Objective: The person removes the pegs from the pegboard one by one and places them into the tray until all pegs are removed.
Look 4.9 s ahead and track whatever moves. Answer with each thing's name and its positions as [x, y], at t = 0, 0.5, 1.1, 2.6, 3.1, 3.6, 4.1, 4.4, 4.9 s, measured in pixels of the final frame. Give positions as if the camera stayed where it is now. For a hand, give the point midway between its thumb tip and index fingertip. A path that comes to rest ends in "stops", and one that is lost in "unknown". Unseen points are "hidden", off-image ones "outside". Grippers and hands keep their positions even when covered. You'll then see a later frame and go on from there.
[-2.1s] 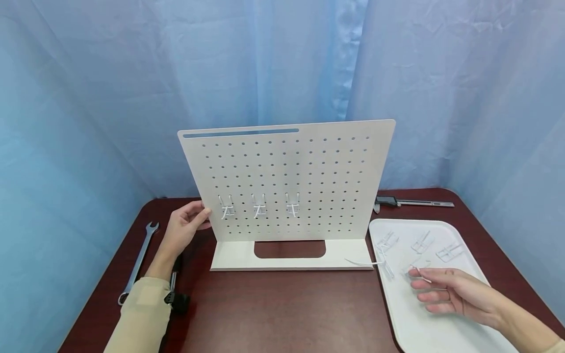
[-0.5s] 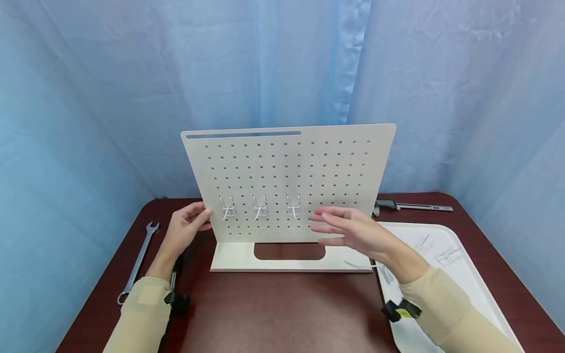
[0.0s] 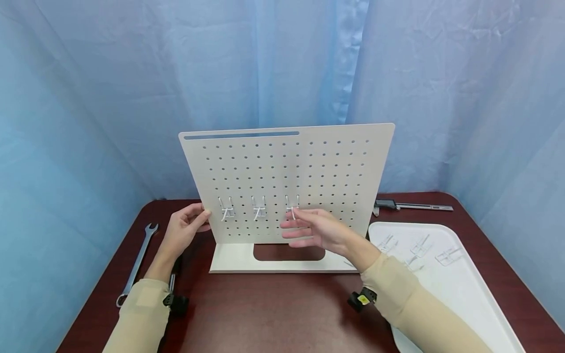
white wire peg hook: [292, 207] [292, 205] [293, 205] [372, 227] [433, 262] [443, 277] [438, 275] stops
right hand: [293, 213] [289, 213] [289, 213] [369, 240] [433, 269] [444, 282] [446, 280] [442, 279] [370, 253]

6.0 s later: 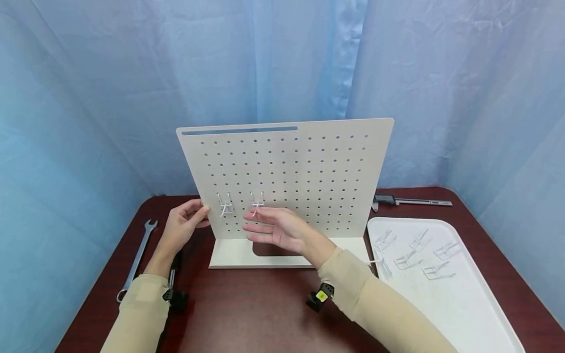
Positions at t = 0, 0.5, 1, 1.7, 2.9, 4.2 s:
white wire peg hook: [258, 204] [258, 203] [256, 204] [265, 204] [395, 259] [404, 282]
right hand: [257, 210] [257, 209] [255, 210] [266, 215] [398, 265] [415, 294]

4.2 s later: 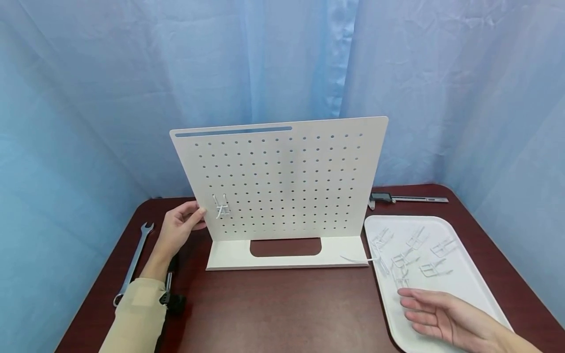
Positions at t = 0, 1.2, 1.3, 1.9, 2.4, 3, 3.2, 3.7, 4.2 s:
white wire peg hook: [222, 206] [222, 206] [222, 206] [221, 205] [219, 204] [212, 205] [220, 204] [294, 208] [399, 242]
right hand: [412, 291] [228, 214] [225, 213] [219, 210] [218, 212] [210, 214] [217, 215] [294, 223] [402, 256]

